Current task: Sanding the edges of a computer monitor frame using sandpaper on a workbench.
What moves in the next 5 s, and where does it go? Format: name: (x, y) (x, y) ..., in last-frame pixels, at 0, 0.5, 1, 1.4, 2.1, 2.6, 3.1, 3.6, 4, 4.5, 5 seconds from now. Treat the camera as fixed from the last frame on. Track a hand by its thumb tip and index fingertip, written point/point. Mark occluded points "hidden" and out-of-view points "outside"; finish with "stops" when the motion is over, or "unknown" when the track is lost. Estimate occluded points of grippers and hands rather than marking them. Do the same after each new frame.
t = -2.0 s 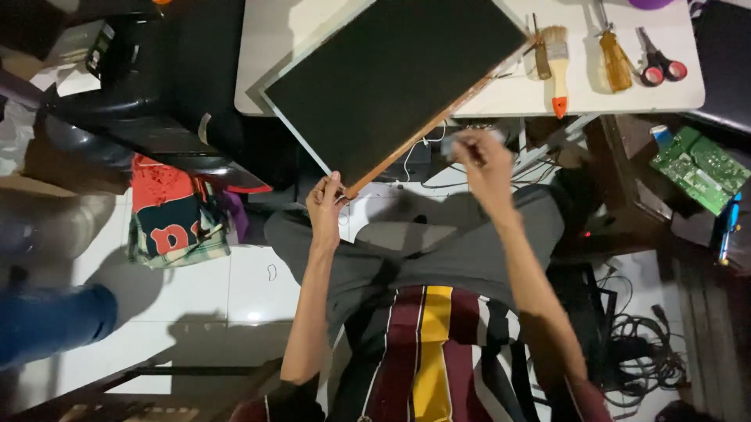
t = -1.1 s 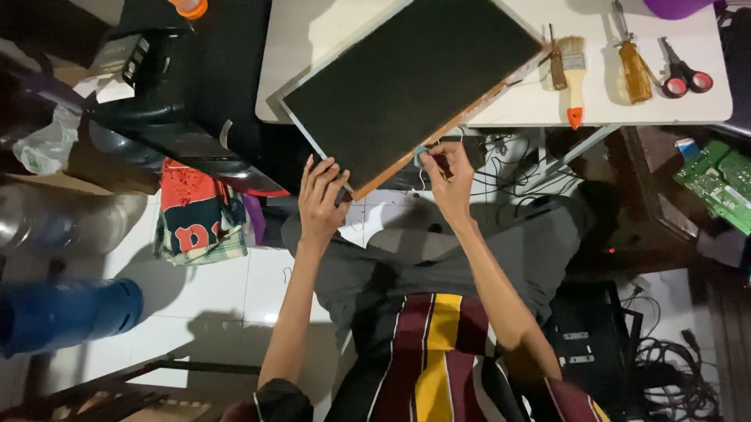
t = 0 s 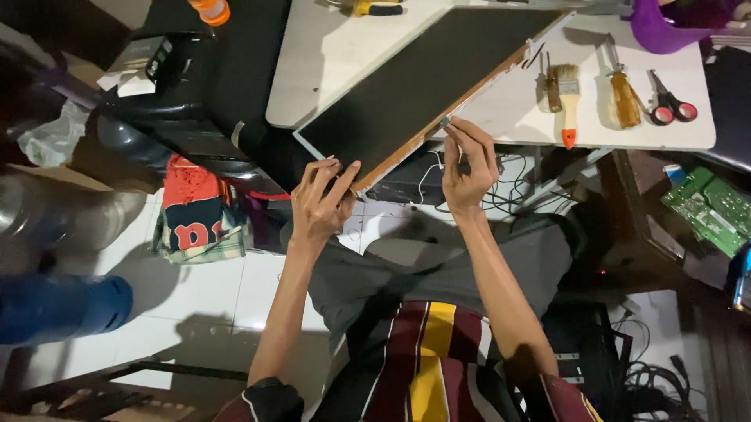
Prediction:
computer monitor panel: (428, 91) (423, 78) (419, 70) (423, 68) (426, 68) (424, 67) (422, 64) (422, 70) (422, 62) (416, 60) (413, 60)
small piece of sandpaper: (446, 123) (411, 130) (432, 88) (422, 99) (447, 81) (439, 82) (439, 77) (450, 75) (466, 52) (445, 60) (460, 41)
left hand: (345, 177)/(358, 165) (338, 165)/(348, 146) (338, 154)/(341, 143) (341, 155)/(340, 142) (341, 153)/(341, 144) (337, 152)/(340, 143) (344, 153)/(336, 139) (337, 155)/(338, 146) (343, 150)/(335, 140) (335, 144)/(327, 136) (333, 138)/(323, 135)
right hand: (449, 134)/(448, 125) (409, 132)/(409, 127) (432, 90)/(429, 84) (428, 114)/(420, 108) (450, 94)/(443, 93) (452, 85)/(443, 81) (447, 85)/(441, 76) (457, 84)/(454, 87) (476, 72)/(469, 57) (434, 89)/(428, 83) (461, 54)/(460, 39)

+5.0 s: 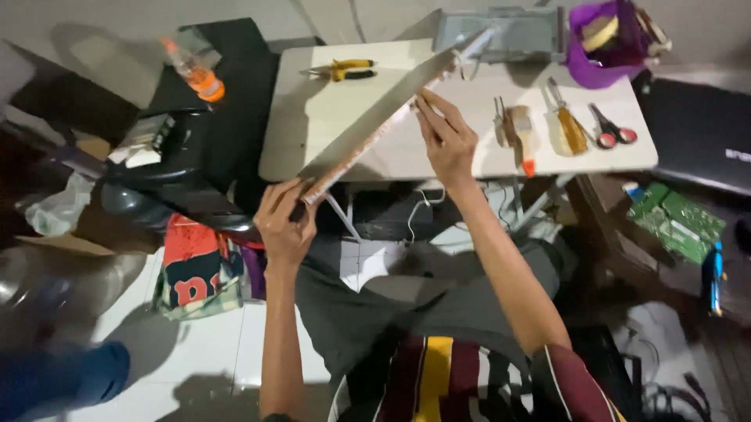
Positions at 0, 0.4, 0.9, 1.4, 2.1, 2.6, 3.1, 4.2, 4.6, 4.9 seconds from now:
small piece of sandpaper: (417, 101) (382, 134) (379, 134) (394, 120) (450, 63) (455, 57) (446, 67) (452, 70) (448, 76) (446, 80)
right hand: (419, 111)/(416, 100) (385, 150)/(379, 145) (384, 153)/(375, 146) (399, 129)/(395, 121) (444, 83)/(442, 72) (451, 75)/(450, 61) (447, 77)/(446, 62) (455, 71)/(455, 63) (459, 73)/(454, 67) (453, 77)/(449, 73)

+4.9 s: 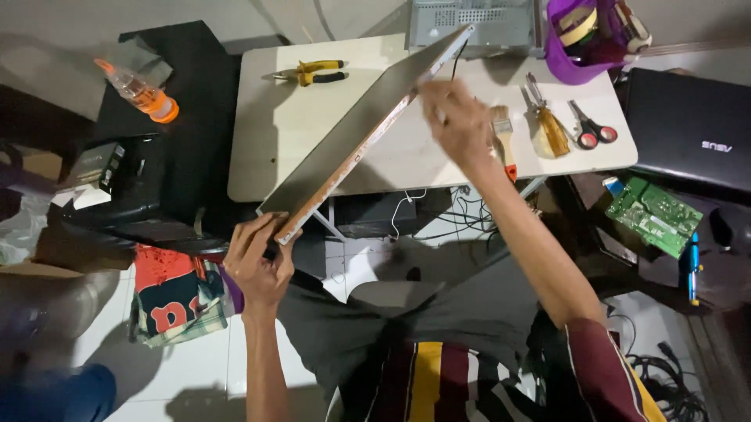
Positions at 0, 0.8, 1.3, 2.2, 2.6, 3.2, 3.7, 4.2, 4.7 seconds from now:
small piece of sandpaper: (421, 89) (419, 86) (426, 70) (417, 75) (420, 64) (417, 60) (424, 62) (418, 59) (420, 54)
left hand: (290, 225)/(283, 219) (287, 219)/(277, 216) (286, 218)/(277, 214) (285, 215)/(278, 213) (280, 213)/(273, 210) (278, 209)/(272, 211) (280, 215)/(275, 214) (280, 212)/(275, 213) (275, 211)/(274, 213)
right hand: (428, 86)/(423, 83) (423, 92)/(417, 90) (432, 89)/(435, 92) (420, 83)/(416, 84) (422, 75)/(417, 72) (419, 71)/(414, 71) (422, 79)/(421, 76) (419, 76)/(415, 74) (421, 69)/(416, 66)

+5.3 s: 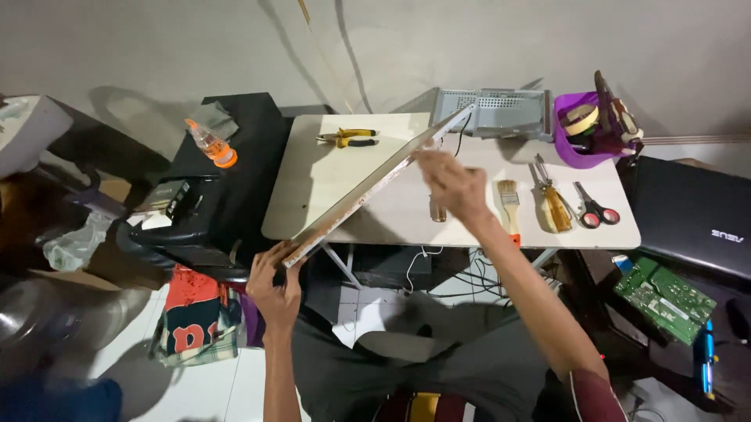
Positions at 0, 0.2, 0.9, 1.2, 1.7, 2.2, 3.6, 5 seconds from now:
computer monitor panel: (368, 188) (371, 189) (378, 197) (375, 197) (374, 198) (377, 201) (381, 197) (365, 205)
small piece of sandpaper: (417, 155) (426, 151) (441, 162) (425, 168) (425, 172) (433, 172) (457, 147) (436, 167)
left hand: (302, 251)/(297, 252) (305, 252)/(300, 253) (317, 265)/(308, 261) (314, 265)/(307, 262) (313, 265)/(306, 262) (317, 268)/(311, 263) (320, 268)/(315, 263) (282, 277)/(284, 266)
right hand: (423, 160)/(419, 157) (427, 161)/(426, 166) (445, 165)/(438, 162) (435, 175)/(432, 173) (435, 177)/(430, 176) (442, 179)/(439, 176) (457, 155)/(454, 151) (445, 175)/(441, 162)

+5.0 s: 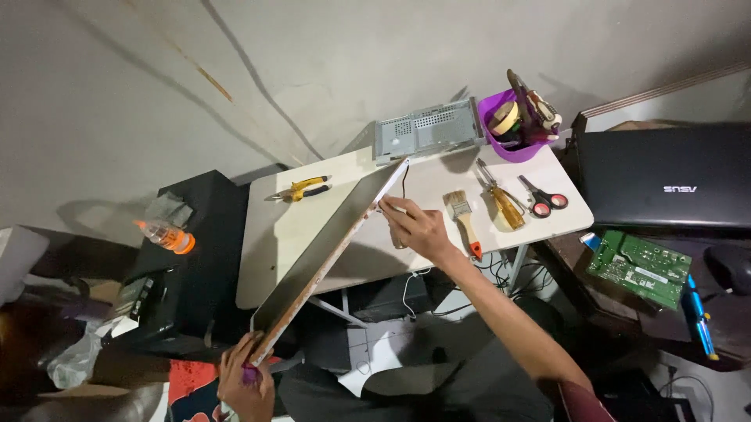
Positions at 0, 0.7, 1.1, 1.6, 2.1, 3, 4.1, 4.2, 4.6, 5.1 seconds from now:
small piece of sandpaper: (380, 203) (397, 183) (403, 171) (384, 197) (375, 202) (376, 204) (376, 212) (385, 203) (376, 219) (384, 222)
left hand: (257, 351)/(257, 339) (265, 349)/(263, 335) (269, 348)/(266, 335) (267, 342)/(265, 335) (276, 339)/(266, 336) (279, 339)/(270, 338) (281, 341)/(271, 339) (279, 343)/(272, 340) (264, 354)/(265, 348) (256, 358)/(261, 346)
right hand: (392, 208)/(382, 198) (398, 192)/(395, 184) (405, 184)/(399, 178) (386, 209)/(380, 203) (380, 221)/(380, 217) (379, 214)/(379, 219) (382, 218)/(374, 216) (387, 210)/(381, 207) (385, 222)/(376, 219) (390, 228)/(383, 227)

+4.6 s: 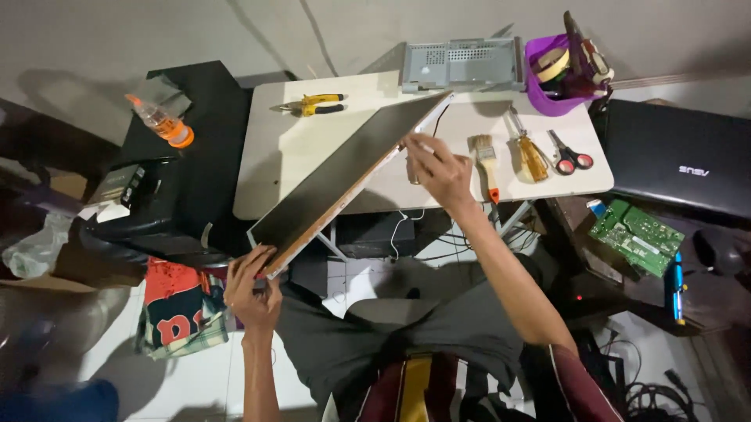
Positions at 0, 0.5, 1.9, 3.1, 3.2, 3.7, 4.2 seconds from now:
small piece of sandpaper: (406, 141) (410, 147) (394, 148) (387, 151) (399, 136) (386, 145) (376, 164)
right hand: (414, 146)/(407, 140) (414, 155)/(408, 152) (401, 149)/(396, 149) (389, 160)/(384, 159) (394, 153)/(389, 147) (390, 161)/(384, 153) (376, 190)/(378, 187)

